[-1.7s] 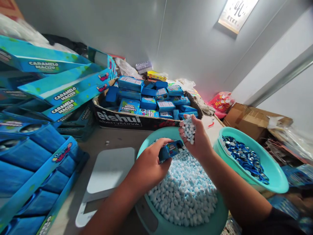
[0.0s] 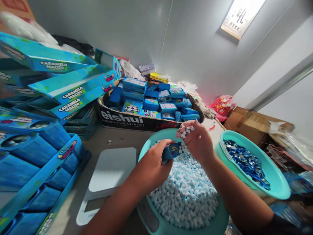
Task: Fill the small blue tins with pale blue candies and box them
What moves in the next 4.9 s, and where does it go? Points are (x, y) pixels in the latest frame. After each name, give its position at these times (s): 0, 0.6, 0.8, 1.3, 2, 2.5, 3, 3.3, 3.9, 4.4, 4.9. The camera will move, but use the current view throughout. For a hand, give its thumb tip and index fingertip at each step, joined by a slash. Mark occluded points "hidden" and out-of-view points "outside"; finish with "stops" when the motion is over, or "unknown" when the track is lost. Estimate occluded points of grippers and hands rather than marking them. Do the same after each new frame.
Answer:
small blue candy tin: (172, 151) (174, 152) (175, 152) (162, 151) (162, 145) (165, 150) (156, 136) (114, 151) (116, 160) stops
handful of pale blue candies: (186, 132) (186, 146) (187, 145) (174, 143) hidden hidden hidden hidden hidden hidden hidden
left hand: (170, 159)/(176, 143) (175, 159)/(177, 142) (176, 161)/(178, 142) (166, 155)/(168, 138) (170, 152)/(167, 138) (175, 158)/(174, 141) (164, 145)/(154, 130) (121, 158)/(110, 148) outside/(67, 226) outside/(70, 234) outside/(71, 229)
right hand: (195, 121)/(186, 125) (194, 122)/(185, 133) (193, 125)/(185, 136) (176, 136)/(175, 137) (183, 133)/(173, 142) (178, 144)/(179, 149) (177, 149)/(179, 152) (168, 175)/(158, 158) (174, 164)/(170, 167) (168, 165)/(168, 163) (169, 157)/(167, 154)

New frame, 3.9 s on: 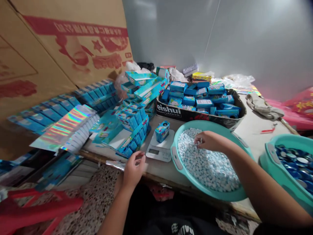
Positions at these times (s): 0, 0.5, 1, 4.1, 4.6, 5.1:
left hand: (145, 156)/(144, 152) (144, 158)/(144, 155) (145, 157)/(145, 154) (146, 161)/(148, 159) (145, 160)/(146, 157) (145, 159)/(146, 157)
right hand: (199, 144)/(196, 145) (193, 141)/(194, 141) (195, 137)/(195, 136) unknown

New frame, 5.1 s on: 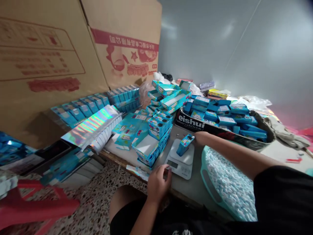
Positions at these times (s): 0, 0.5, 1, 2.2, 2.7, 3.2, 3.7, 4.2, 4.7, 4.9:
small blue candy tin: (185, 144) (185, 144) (185, 144) (185, 144) (179, 147) (156, 133) (158, 131) stops
small blue candy tin: hidden hidden hidden hidden hidden (200, 115) (200, 115) (197, 115) (208, 113) (224, 142)
left hand: (169, 169)/(169, 166) (170, 169)/(169, 166) (172, 171)/(171, 168) (175, 162)/(173, 156) (176, 146)/(187, 139) (149, 132)/(157, 128) (199, 114)/(198, 110) (203, 121)/(194, 112) (214, 117)/(205, 111) (234, 147)/(223, 138)
right hand: (188, 133)/(190, 130) (192, 136)/(193, 138) (193, 138)/(190, 138) (232, 165)/(230, 168) (243, 163)/(240, 163) (241, 164)/(238, 164) (230, 181)/(223, 159) (232, 175)/(226, 165) (230, 170)/(225, 154) (238, 161)/(234, 151)

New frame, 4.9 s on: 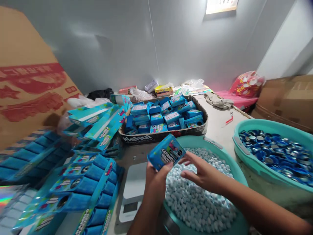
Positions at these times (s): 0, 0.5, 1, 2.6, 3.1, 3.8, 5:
small blue candy tin: (166, 153) (168, 158) (161, 157) (170, 156) (176, 170) (187, 170) (186, 166)
handful of pale blue candies: hidden hidden hidden hidden (180, 148) (193, 140) (192, 142)
left hand: (170, 160)/(162, 151) (175, 165)/(160, 162) (166, 162)/(155, 153) (178, 162)/(170, 156) (183, 178)/(173, 164) (189, 177)/(181, 163) (188, 174)/(185, 159)
right hand: (181, 172)/(177, 158) (188, 158)/(186, 160) (175, 206)/(163, 187) (173, 154)/(167, 161) (179, 142)/(172, 143) (191, 129)/(185, 129) (190, 129)/(186, 133)

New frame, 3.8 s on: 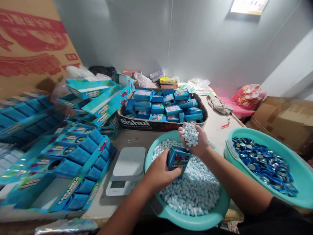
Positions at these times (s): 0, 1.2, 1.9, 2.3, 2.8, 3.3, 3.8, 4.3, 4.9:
handful of pale blue candies: (190, 134) (190, 136) (190, 137) (190, 139) (191, 139) (191, 139) (191, 140) (190, 142) (187, 146)
right hand: (190, 125)/(185, 123) (190, 124)/(186, 126) (190, 127)/(189, 131) (191, 127)/(191, 134) (192, 127)/(192, 136) (192, 129)/(192, 134) (192, 129)/(191, 133) (192, 129)/(191, 136) (193, 129)/(192, 139)

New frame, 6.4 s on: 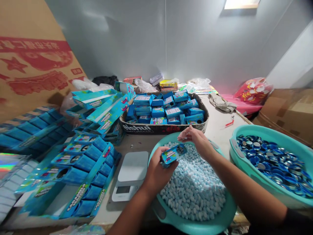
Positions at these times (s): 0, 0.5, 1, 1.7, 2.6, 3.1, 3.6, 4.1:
small blue candy tin: (173, 155) (162, 150) (164, 150) (177, 159) (178, 158) (177, 159) (177, 159) (181, 158)
handful of pale blue candies: hidden hidden hidden (188, 139) (182, 146) (184, 147) (182, 147) (186, 149)
left hand: (176, 161)/(169, 150) (169, 155)/(159, 148) (170, 155)/(162, 148) (180, 165)/(176, 154) (180, 167)/(176, 155) (180, 168)/(176, 157) (179, 168)/(176, 157) (180, 167)/(179, 156)
right hand: (190, 126)/(183, 137) (175, 150)/(174, 144) (175, 170)/(174, 162) (182, 130)/(182, 134) (178, 134)/(178, 137) (181, 137)/(181, 142) (184, 135)/(186, 145) (187, 131)/(192, 147)

